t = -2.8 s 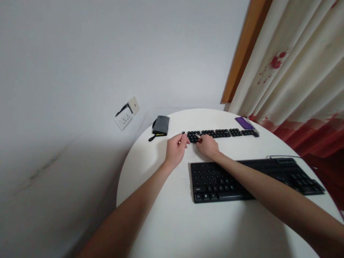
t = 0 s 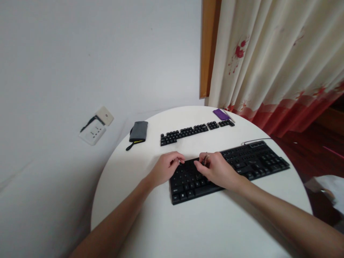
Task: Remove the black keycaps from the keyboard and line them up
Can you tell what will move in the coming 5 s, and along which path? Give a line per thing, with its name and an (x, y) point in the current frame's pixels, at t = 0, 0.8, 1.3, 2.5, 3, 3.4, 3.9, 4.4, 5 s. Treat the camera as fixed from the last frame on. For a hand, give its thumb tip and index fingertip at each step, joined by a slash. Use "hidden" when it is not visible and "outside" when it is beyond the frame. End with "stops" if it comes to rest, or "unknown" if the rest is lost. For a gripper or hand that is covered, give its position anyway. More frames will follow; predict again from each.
wire keycap puller: (206, 160) (204, 160) (207, 157) (202, 166) (202, 167) (205, 157) (196, 147) (187, 140) (185, 137)
black keycap: hidden hidden (194, 165) (188, 163) (189, 164) (193, 156) (186, 147) (181, 143) (180, 141)
left hand: (176, 161)/(185, 163) (178, 163)/(187, 165) (188, 169)/(190, 161) (187, 166)/(188, 162) (189, 168)/(188, 164) (176, 152)/(180, 155) (157, 140)/(165, 143) (157, 141)/(163, 146) (156, 141)/(162, 148)
right hand: (195, 163)/(201, 169) (199, 162)/(202, 173) (201, 150)/(199, 161) (195, 163)/(189, 162) (191, 168)/(189, 165) (195, 159)/(195, 158) (188, 150)/(188, 148) (184, 145)/(184, 144) (183, 144)/(184, 144)

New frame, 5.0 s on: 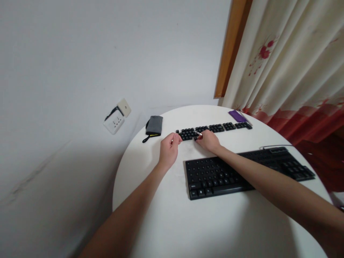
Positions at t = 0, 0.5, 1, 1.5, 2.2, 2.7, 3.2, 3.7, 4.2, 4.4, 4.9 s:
wire keycap puller: (200, 135) (199, 134) (198, 133) (225, 123) (241, 142) (236, 145) (226, 159) (225, 161) (223, 164) (223, 161) (220, 168)
left hand: (178, 135)/(181, 143) (177, 134)/(181, 142) (177, 134)/(181, 142) (180, 136)/(183, 144) (217, 195)/(216, 159) (208, 196)/(216, 158) (211, 188)/(214, 159) (210, 188)/(214, 164) (210, 188)/(213, 167) (210, 188)/(215, 165) (209, 187)/(213, 167)
right hand: (198, 141)/(199, 141) (197, 140)/(198, 140) (197, 140)/(197, 140) (220, 121)/(215, 129) (241, 132)/(231, 141) (232, 136)/(228, 145) (218, 156)/(220, 164) (214, 161)/(217, 169) (213, 165)/(216, 172) (215, 160)/(217, 168) (212, 168)/(207, 170)

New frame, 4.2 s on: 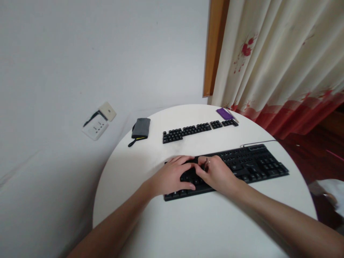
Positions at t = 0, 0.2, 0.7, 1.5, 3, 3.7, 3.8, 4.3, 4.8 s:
wire keycap puller: (206, 164) (207, 161) (204, 168) (209, 157) (211, 159) (211, 156) (211, 156) (212, 156) (205, 163)
black keycap: hidden hidden hidden (198, 170) (195, 163) (194, 161) (194, 161) (189, 155) (192, 160)
left hand: (194, 189)/(198, 168) (194, 190)/(199, 166) (193, 189)/(198, 168) (195, 189)/(199, 165) (194, 167)/(196, 162) (193, 164)/(196, 160) (193, 164)/(196, 160) (188, 159)/(189, 154) (191, 163)/(191, 159)
right hand: (197, 166)/(199, 173) (199, 161)/(201, 169) (195, 169)/(192, 172) (199, 154)/(202, 164) (201, 154)/(201, 164) (202, 150)/(203, 161) (203, 150)/(203, 162) (205, 152)/(201, 159) (196, 164)/(193, 161)

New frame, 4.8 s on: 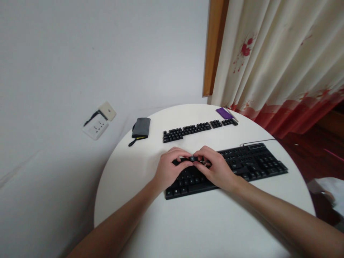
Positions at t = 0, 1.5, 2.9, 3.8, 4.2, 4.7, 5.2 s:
wire keycap puller: (206, 162) (189, 134) (211, 131) (211, 159) (209, 163) (210, 157) (213, 153)
black keycap: (192, 159) (186, 138) stops
left hand: (191, 162)/(192, 158) (157, 139)/(164, 145) (167, 143)/(173, 150) (194, 167)/(196, 172) (194, 167)/(193, 173) (194, 167)/(194, 173) (194, 167)/(197, 164)
right hand: (196, 163)/(194, 160) (188, 140)/(189, 140) (209, 122)/(202, 127) (202, 161)/(205, 167) (200, 164)/(205, 171) (201, 159)/(204, 168) (203, 151)/(207, 161)

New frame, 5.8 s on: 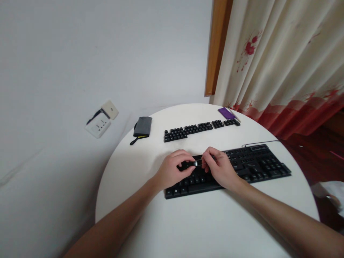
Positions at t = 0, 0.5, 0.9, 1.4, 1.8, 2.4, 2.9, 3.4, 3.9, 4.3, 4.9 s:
wire keycap puller: (212, 157) (207, 162) (208, 163) (211, 154) (199, 138) (199, 137) (193, 134) (193, 134) (197, 130) (224, 139) (220, 156)
black keycap: (196, 163) (194, 159) (195, 160) (200, 152) (194, 140) (193, 139) (190, 137) stops
left hand: (193, 167)/(195, 162) (192, 163)/(194, 159) (193, 163)/(193, 159) (190, 158)/(194, 157) (191, 164)/(197, 166) stops
right hand: (203, 153)/(205, 163) (201, 159)/(195, 159) (198, 164)/(194, 161) (203, 155)/(201, 153) (197, 142)/(198, 143) (196, 142)/(199, 143) (193, 138)/(193, 139) (192, 137)/(193, 138) (193, 135)/(195, 136) (222, 129)/(215, 136) (211, 157)/(214, 165)

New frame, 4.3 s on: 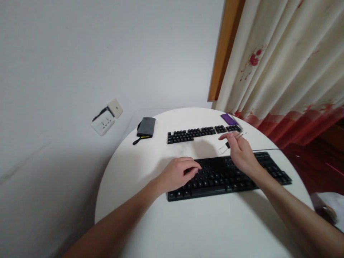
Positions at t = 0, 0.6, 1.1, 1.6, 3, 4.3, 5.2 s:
wire keycap puller: (229, 144) (224, 160) (219, 165) (222, 158) (219, 167) (204, 138) (199, 136)
black keycap: hidden hidden hidden (210, 167) (201, 169) (200, 142) (195, 139)
right hand: (228, 134)/(219, 140) (215, 160)/(218, 169) (212, 164)/(213, 171) (215, 153)/(215, 162) (212, 164)/(205, 165) (202, 143)/(202, 143) (198, 141)/(199, 142)

